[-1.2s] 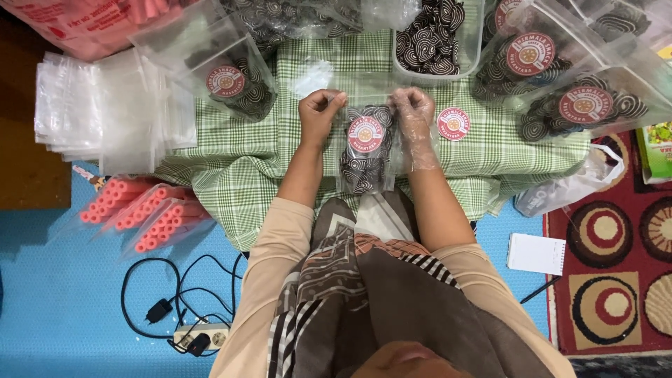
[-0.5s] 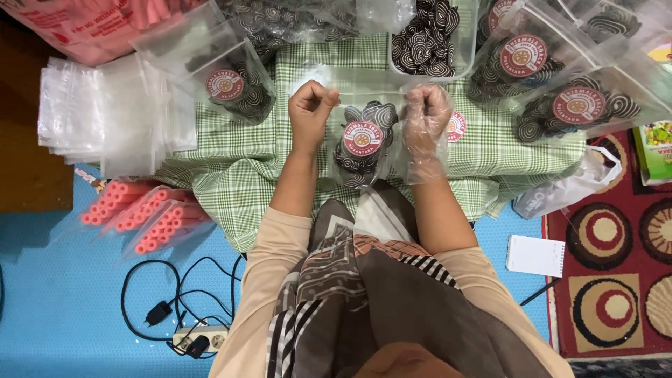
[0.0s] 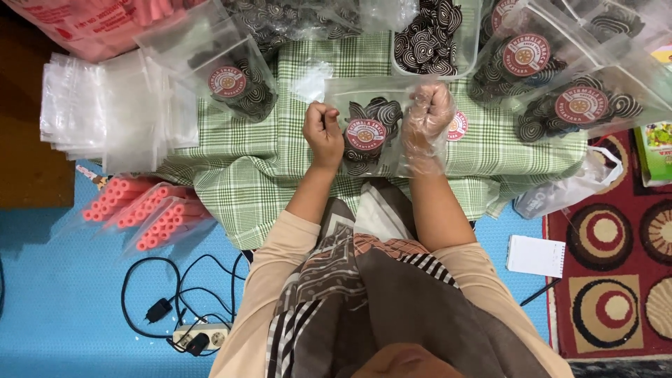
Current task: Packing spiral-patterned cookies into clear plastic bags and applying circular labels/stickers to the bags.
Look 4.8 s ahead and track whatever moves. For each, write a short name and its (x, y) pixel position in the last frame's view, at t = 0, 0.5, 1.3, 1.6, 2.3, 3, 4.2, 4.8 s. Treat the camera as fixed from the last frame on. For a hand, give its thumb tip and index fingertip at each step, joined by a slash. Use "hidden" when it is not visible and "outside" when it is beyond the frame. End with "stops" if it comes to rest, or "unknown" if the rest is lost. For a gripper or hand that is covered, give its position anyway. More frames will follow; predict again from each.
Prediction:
clear labeled bag of spiral cookies: (370, 128) (370, 126) (362, 114) (343, 103) (318, 98) (327, 88) (123, 114) (176, 90)
left hand: (331, 106)/(334, 119) (335, 133)/(341, 114) (369, 149)/(350, 118) (356, 130)/(335, 113) (350, 123)/(328, 111) (365, 125)/(332, 100) (148, 118)/(120, 136) (190, 105)/(164, 111)
right hand: (423, 87)/(411, 102) (424, 80)/(416, 105) (349, 143)/(363, 105) (345, 142)/(356, 109) (361, 128)/(359, 126) (378, 121)/(378, 124) (382, 96)/(387, 107) (388, 97)/(384, 115)

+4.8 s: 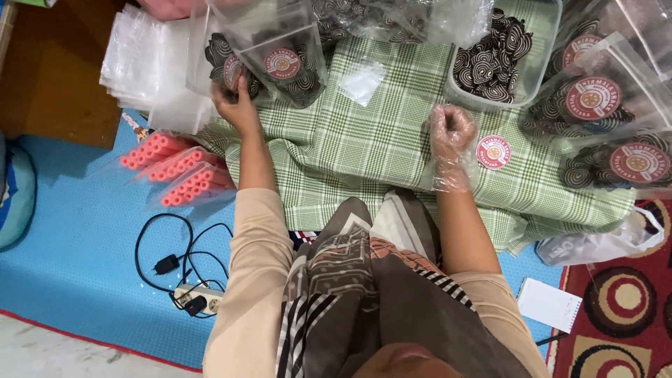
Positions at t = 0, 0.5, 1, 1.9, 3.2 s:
left hand: (241, 78)/(215, 79) (260, 82)/(224, 77) (261, 85)/(230, 73) (264, 90)/(234, 72) (153, 108)/(150, 97)

